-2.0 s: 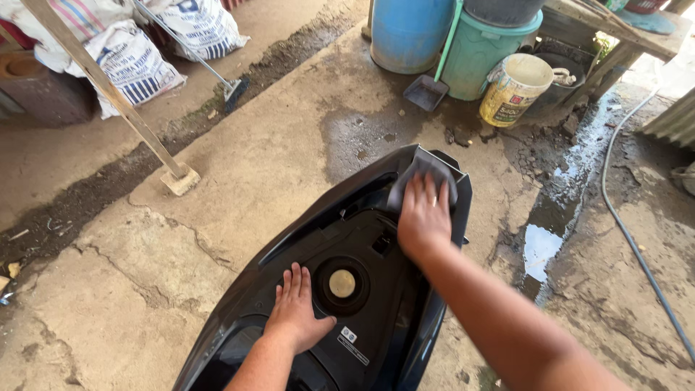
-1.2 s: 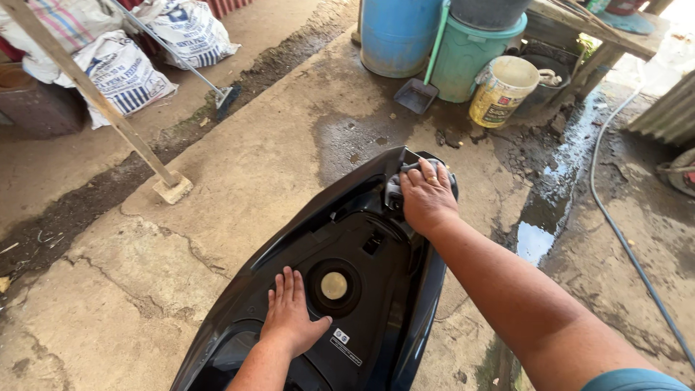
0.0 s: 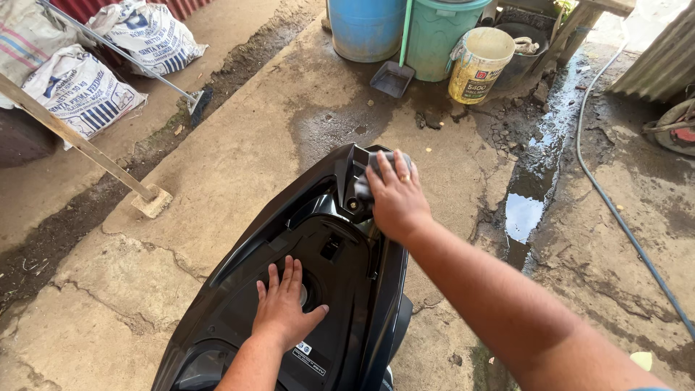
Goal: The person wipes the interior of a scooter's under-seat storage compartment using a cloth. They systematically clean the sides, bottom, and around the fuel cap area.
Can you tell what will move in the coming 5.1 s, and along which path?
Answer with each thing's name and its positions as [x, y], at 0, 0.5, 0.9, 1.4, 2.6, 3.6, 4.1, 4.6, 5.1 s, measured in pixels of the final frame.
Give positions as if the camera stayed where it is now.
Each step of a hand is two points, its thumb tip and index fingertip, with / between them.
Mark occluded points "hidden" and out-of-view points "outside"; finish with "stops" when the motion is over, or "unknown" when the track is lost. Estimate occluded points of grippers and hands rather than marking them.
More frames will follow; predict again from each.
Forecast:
grey and yellow cloth: [384, 176] [381, 237] [381, 243] [382, 222] [377, 258] [386, 187] [377, 268] [382, 244] [382, 229]
left hand: [325, 310]/[296, 260] [316, 313]/[293, 257] [328, 317]/[311, 256] [312, 325]/[310, 258] stops
right hand: [381, 197]/[370, 167] [370, 262]/[371, 230] [369, 271]/[375, 234] [377, 250]/[376, 216] [368, 292]/[371, 251] [377, 209]/[384, 169] [369, 305]/[380, 260] [370, 266]/[381, 231] [370, 255]/[383, 219]

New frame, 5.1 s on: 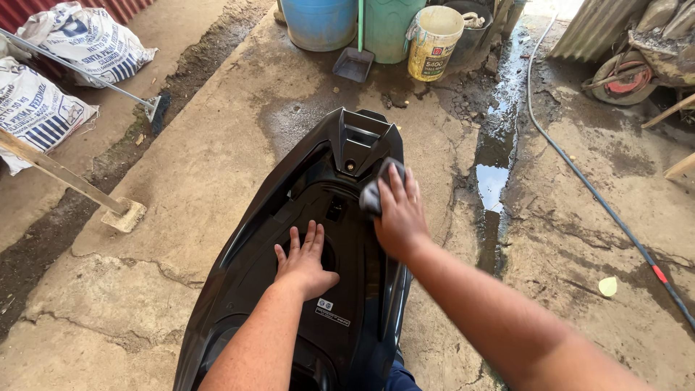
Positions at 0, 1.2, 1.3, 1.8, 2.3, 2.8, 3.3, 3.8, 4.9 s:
grey and yellow cloth: [383, 187] [359, 236] [355, 258] [358, 325] [359, 322] [355, 296] [367, 313] [355, 321] [348, 340]
left hand: [328, 282]/[319, 226] [315, 283]/[323, 226] [310, 286]/[322, 225] [315, 284]/[320, 225] [325, 279]/[310, 231] [341, 316]/[319, 272] [359, 323]/[347, 285] [394, 332]/[362, 293] [372, 330]/[353, 300]
right hand: [376, 213]/[383, 178] [348, 247]/[356, 216] [341, 283]/[356, 245] [354, 362]/[359, 314] [363, 343]/[364, 310] [344, 336]/[348, 294] [359, 343]/[336, 307] [395, 280]/[375, 254] [392, 269]/[374, 247]

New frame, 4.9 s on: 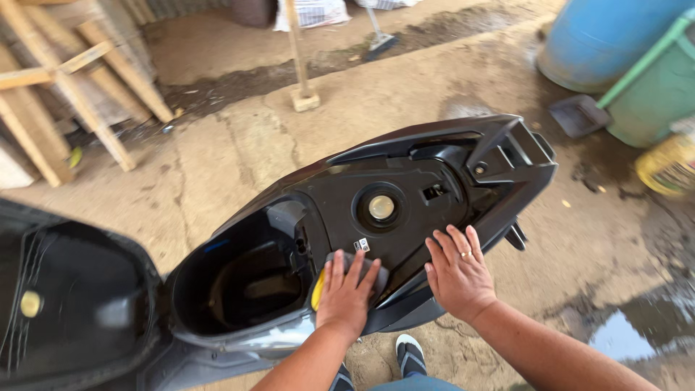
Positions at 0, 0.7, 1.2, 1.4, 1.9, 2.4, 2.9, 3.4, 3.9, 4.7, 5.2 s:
grey and yellow cloth: [350, 278] [331, 292] [366, 278] [355, 282] [288, 319] [361, 308] [297, 321] [343, 317] [272, 327] [241, 329] [232, 328]
left hand: [371, 290]/[379, 258] [349, 298]/[330, 272] [398, 275]/[383, 250] [383, 286]/[367, 254] [302, 312]/[262, 316] [389, 312]/[354, 295] [321, 320]/[286, 318] [371, 321]/[334, 306] [289, 327]/[260, 326] [256, 320]/[232, 323] [244, 310]/[214, 328]
right hand: [428, 264]/[430, 237] [434, 265]/[429, 244] [431, 265]/[429, 253] [431, 266]/[429, 256] [429, 264]/[429, 256] [430, 265]/[428, 256] [428, 268]/[425, 253] [388, 306]/[370, 265] [379, 319]/[362, 267] [341, 316]/[331, 265] [339, 313]/[327, 262]

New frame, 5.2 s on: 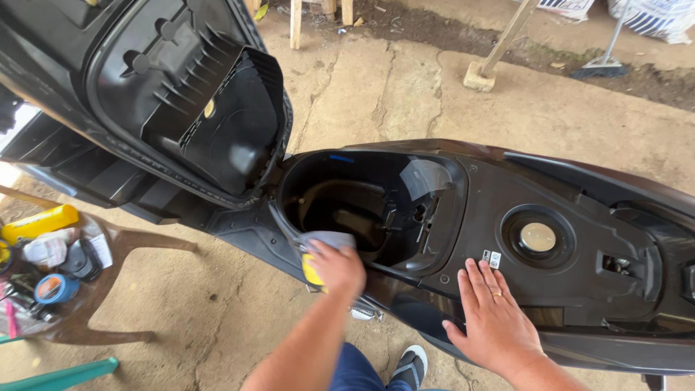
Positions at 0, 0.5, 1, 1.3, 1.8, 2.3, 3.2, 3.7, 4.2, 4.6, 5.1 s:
grey and yellow cloth: [325, 253] [329, 254] [307, 241] [301, 230] [290, 218] [278, 202] [359, 269] [403, 279] [461, 254] [389, 266] [377, 235]
left hand: [343, 247]/[312, 242] [349, 247]/[315, 243] [323, 242]/[292, 234] [319, 232]/[291, 218] [307, 224]/[281, 206] [293, 212]/[272, 188] [374, 280]/[358, 255] [409, 293]/[401, 267] [459, 259]/[456, 261] [385, 267]/[384, 261] [367, 208]/[386, 211]
right hand: [447, 324]/[463, 269] [445, 322]/[462, 268] [442, 317]/[464, 267] [437, 310]/[463, 261] [428, 298]/[454, 249] [421, 295]/[450, 246] [429, 299]/[458, 252] [452, 296]/[461, 263] [465, 292]/[469, 265] [461, 290]/[464, 269] [379, 231]/[395, 199]

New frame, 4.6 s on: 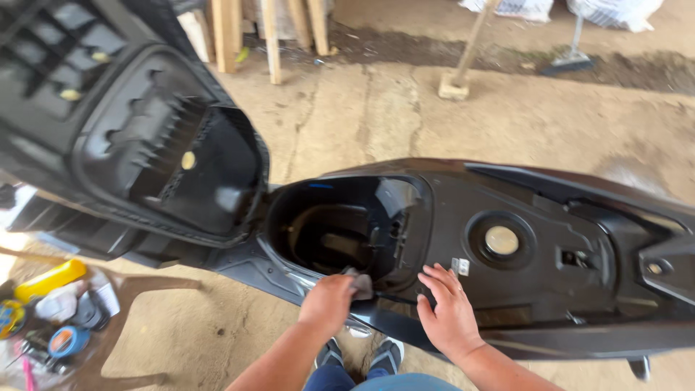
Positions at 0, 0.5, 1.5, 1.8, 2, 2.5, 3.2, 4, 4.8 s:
grey and yellow cloth: [356, 286] [333, 262] [437, 250] [417, 270] [418, 234] [421, 196] [420, 191] [411, 235] [384, 257]
left hand: [352, 288]/[352, 282] [319, 239]/[337, 238] [301, 252]/[309, 233] [308, 247]/[316, 230] [314, 243]/[320, 225] [326, 258]/[320, 213] [322, 267]/[312, 224] [312, 266]/[306, 238] [310, 267]/[306, 242]
right hand: [422, 297]/[422, 277] [334, 258]/[347, 224] [416, 275]/[431, 246] [398, 296]/[406, 264] [399, 260]/[408, 232] [407, 222]/[406, 194] [405, 213]/[410, 187] [389, 259]/[400, 231] [362, 282]/[374, 261]

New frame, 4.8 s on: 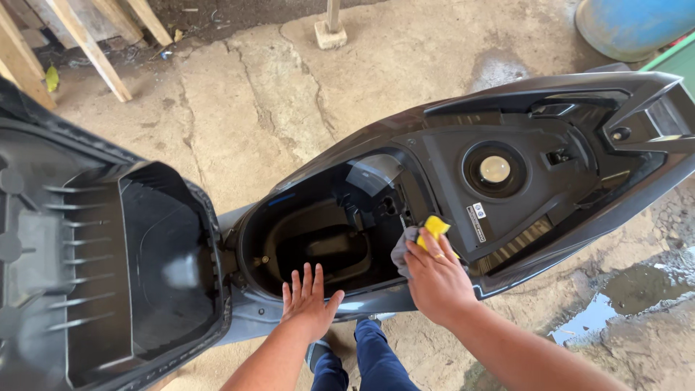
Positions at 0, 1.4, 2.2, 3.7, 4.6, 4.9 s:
grey and yellow cloth: [420, 244] [407, 189] [406, 205] [329, 287] [362, 247] [371, 236]
right hand: [413, 280]/[410, 252] [406, 205]/[404, 196] [398, 222]/[391, 203] [341, 292]/[340, 286] [354, 283]/[366, 287] [364, 252]/[373, 252]

